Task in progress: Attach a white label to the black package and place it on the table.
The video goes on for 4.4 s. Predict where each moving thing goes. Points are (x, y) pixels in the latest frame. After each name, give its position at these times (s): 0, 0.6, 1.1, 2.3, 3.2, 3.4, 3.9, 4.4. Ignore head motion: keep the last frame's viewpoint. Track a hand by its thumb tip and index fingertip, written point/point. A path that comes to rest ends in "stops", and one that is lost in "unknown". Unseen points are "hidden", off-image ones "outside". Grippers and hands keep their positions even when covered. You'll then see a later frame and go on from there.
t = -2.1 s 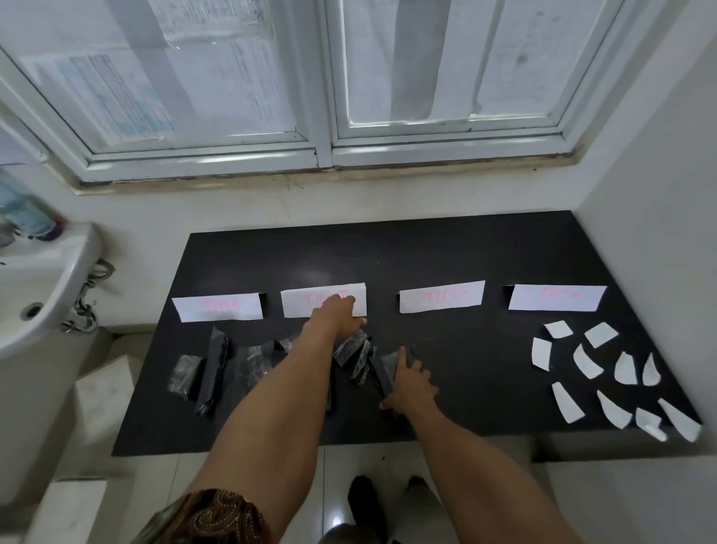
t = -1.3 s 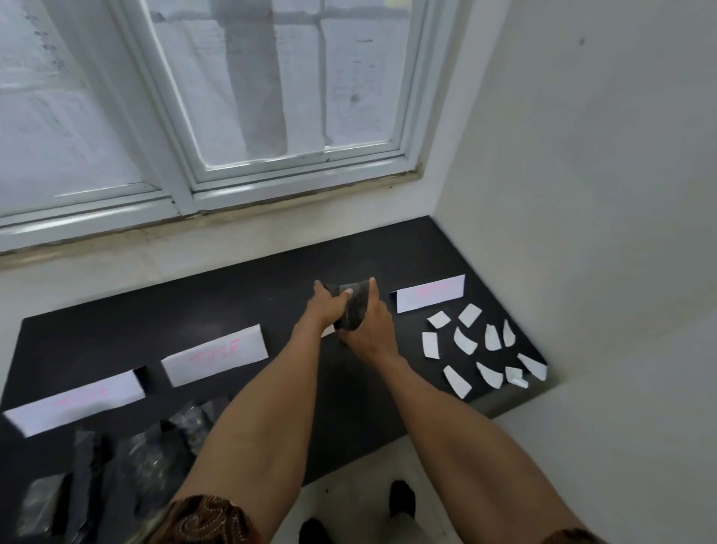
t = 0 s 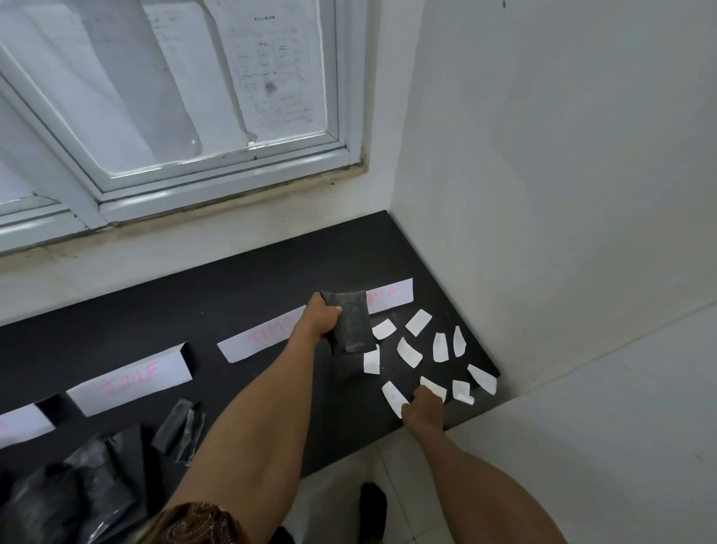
flat black package: (350, 321) (337, 304) (277, 297) (201, 312) (114, 302) (103, 295) (207, 383) (234, 412)
long white label: (394, 398) (379, 296) (285, 291) (204, 305) (122, 292) (109, 284) (209, 376) (237, 403)
left hand: (338, 309)/(329, 301) (320, 293)/(319, 284) (256, 288)/(263, 279) (191, 301)/(190, 288) (92, 333)/(90, 273) (87, 327)/(74, 271) (93, 345)/(85, 333) (101, 390)/(103, 366)
right hand: (407, 405)/(414, 399) (386, 306)/(402, 298) (293, 299)/(316, 285) (198, 344)/(225, 310) (86, 319)/(128, 291) (85, 340)/(119, 298) (199, 417)/(221, 384) (228, 433)/(261, 405)

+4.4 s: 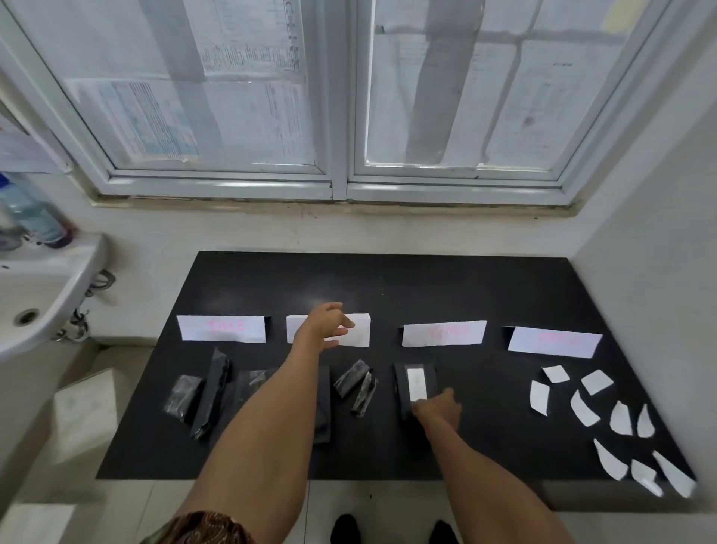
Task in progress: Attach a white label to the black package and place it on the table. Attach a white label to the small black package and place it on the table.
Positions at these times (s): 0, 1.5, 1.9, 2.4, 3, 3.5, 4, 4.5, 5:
thin small black package: (364, 394) (470, 323) (518, 342) (518, 335) (507, 331) (497, 299) (462, 283) (435, 274) (442, 272)
short white label: (556, 374) (556, 374) (556, 374) (556, 374) (566, 368) (534, 279) (468, 273) (440, 266) (447, 264)
left hand: (350, 327)/(345, 308) (476, 322)/(475, 315) (539, 334)/(534, 335) (542, 327)/(537, 324) (530, 324)/(525, 320) (515, 296)/(514, 297) (476, 264)/(473, 274) (441, 278)/(436, 269) (431, 285)/(442, 270)
right hand: (415, 406)/(442, 395) (470, 339)/(485, 336) (560, 397)/(559, 392) (558, 393)/(551, 377) (557, 393)/(559, 380) (552, 329)/(543, 301) (495, 327)/(483, 301) (468, 312)/(456, 301) (461, 284)/(461, 268)

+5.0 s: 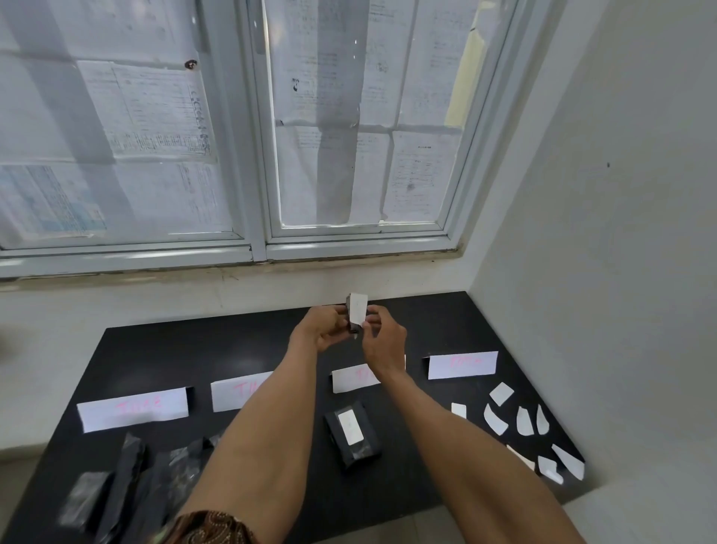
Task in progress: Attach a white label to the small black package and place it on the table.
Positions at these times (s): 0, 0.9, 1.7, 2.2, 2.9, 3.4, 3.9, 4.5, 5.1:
thin small black package: (355, 315) (354, 313) (358, 320) (361, 321) (353, 310) (350, 307) (349, 308) (345, 306) (320, 355)
short white label: (357, 307) (355, 309) (360, 315) (361, 316) (352, 305) (348, 302) (348, 306) (342, 301) (319, 354)
left hand: (343, 327)/(353, 313) (343, 321)/(354, 310) (357, 313)/(359, 318) (364, 299)/(363, 312) (356, 301)/(354, 308) (343, 294)/(348, 303) (341, 294)/(344, 303) (328, 296)/(329, 291) (290, 353)/(290, 344)
right hand: (368, 323)/(366, 309) (358, 320)/(375, 303) (373, 300)/(369, 312) (377, 299)/(371, 312) (374, 303)/(375, 292) (336, 310)/(351, 288) (337, 308)/(344, 292) (340, 306)/(340, 305) (317, 360)/(326, 366)

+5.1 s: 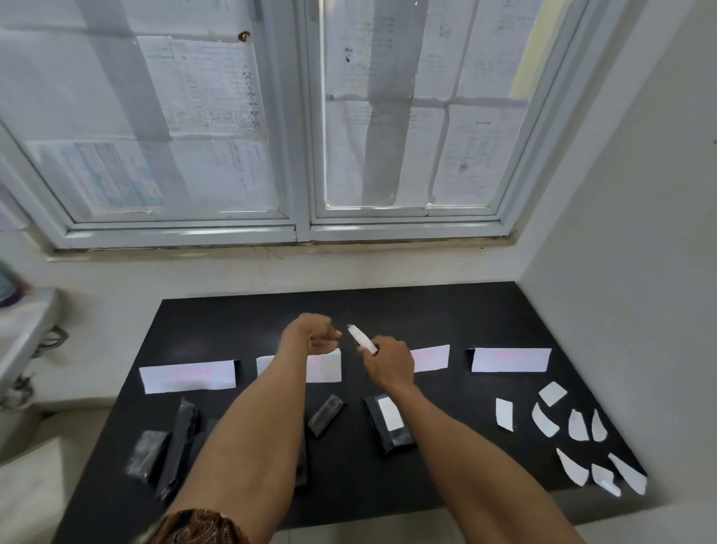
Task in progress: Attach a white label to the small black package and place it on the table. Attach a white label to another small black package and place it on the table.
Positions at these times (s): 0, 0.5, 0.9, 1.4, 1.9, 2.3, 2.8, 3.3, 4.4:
thin small black package: (363, 340) (353, 412) (353, 415) stops
small black package: (325, 415) (325, 415) (320, 411) (325, 410) (385, 349) (481, 358) (495, 374) (487, 366) (444, 328)
short white label: (362, 339) (352, 408) (351, 412) stops
rectangular white label: (504, 414) (504, 414) (504, 414) (504, 414) (504, 414) (504, 414) (504, 414) (504, 406) (450, 324)
left hand: (334, 337)/(334, 327) (286, 378)/(285, 376) (291, 368)/(291, 371) (286, 363)/(286, 357) (378, 337)/(377, 349) (472, 360)/(474, 357) (494, 371)/(493, 366) (485, 364)/(487, 357) (449, 306)/(450, 320)
right hand: (361, 346)/(370, 352) (347, 415)/(359, 412) (323, 399)/(330, 396) (315, 414)/(323, 394) (373, 353)/(389, 327) (474, 361)/(496, 340) (527, 413)/(518, 392) (525, 392)/(517, 381) (469, 310)/(474, 295)

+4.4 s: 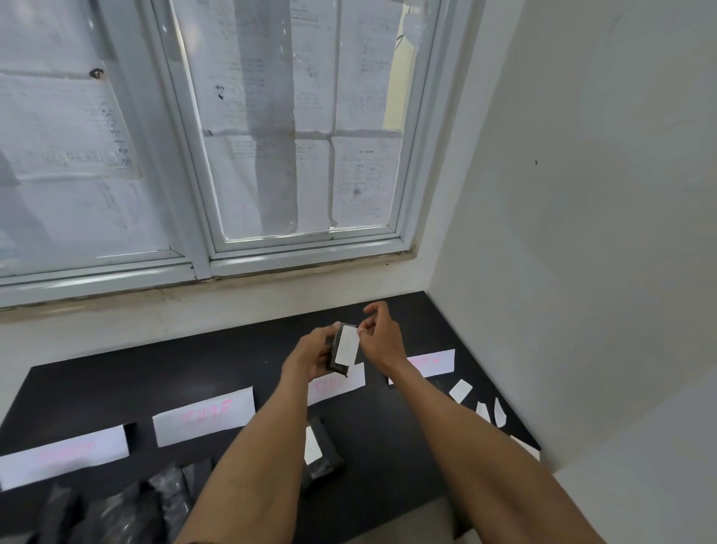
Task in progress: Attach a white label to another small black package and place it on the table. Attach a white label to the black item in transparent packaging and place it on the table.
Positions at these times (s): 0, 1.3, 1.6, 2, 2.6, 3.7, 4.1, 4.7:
small black package: (343, 349) (346, 337) (342, 338) (318, 336) (280, 357) (251, 471) stops
black item in transparent packaging: (170, 494) (170, 494) (170, 494) (170, 494) hidden (173, 491) (212, 441) (387, 401)
rectangular white label: (347, 344) (347, 335) (343, 337) (318, 335) (282, 357) (251, 472) stops
left hand: (343, 327)/(348, 340) (339, 359)/(336, 322) (334, 359)/(336, 324) (310, 326)/(316, 331) (271, 377)/(278, 350) (162, 458)/(168, 459) (187, 434)/(188, 443) (382, 398)/(382, 393)
right hand: (362, 328)/(365, 313) (353, 349)/(354, 327) (345, 351)/(351, 322) (319, 346)/(327, 315) (292, 367)/(289, 359) (161, 524)/(180, 500) (211, 456)/(216, 450) (416, 408)/(415, 417)

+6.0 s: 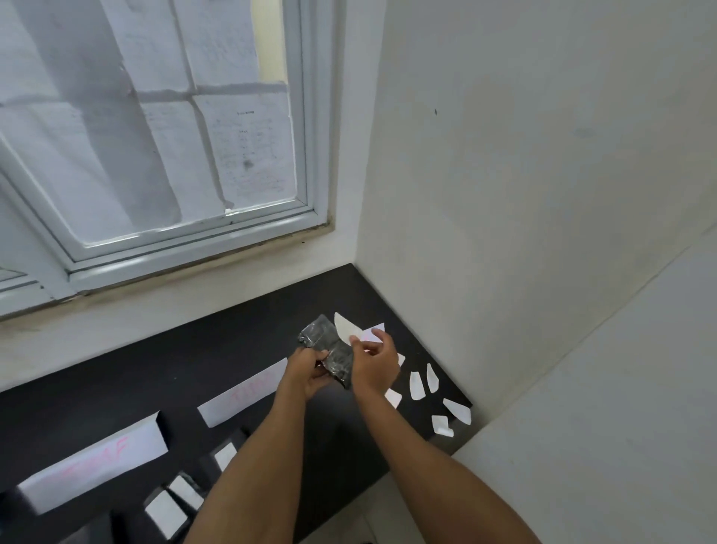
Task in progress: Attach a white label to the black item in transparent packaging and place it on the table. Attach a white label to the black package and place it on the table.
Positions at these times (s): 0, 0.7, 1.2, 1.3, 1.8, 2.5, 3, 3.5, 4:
flat black package: (227, 455) (227, 455) (227, 455) (227, 455) (227, 455) (227, 455) (212, 481) (192, 496) (192, 496)
black item in transparent packaging: (328, 349) (267, 351) (221, 379) (208, 381) (180, 399) (255, 450) (262, 465) stops
long white label: (225, 455) (225, 455) (225, 455) (225, 455) (225, 455) (225, 455) (202, 467) (188, 490) (188, 490)
curled white label: (346, 329) (287, 342) (244, 357) (230, 362) (199, 376) (263, 435) (269, 453) stops
left hand: (327, 359)/(328, 349) (282, 349)/(281, 346) (239, 342)/(248, 354) (236, 348)/(236, 358) (188, 361)/(201, 375) (91, 413)/(111, 429) outside outside outside
right hand: (353, 336)/(369, 330) (293, 352)/(318, 348) (250, 366)/(259, 370) (239, 371)/(247, 371) (190, 398)/(209, 385) (283, 448)/(278, 447) (198, 475)/(205, 460) outside outside/(23, 536)

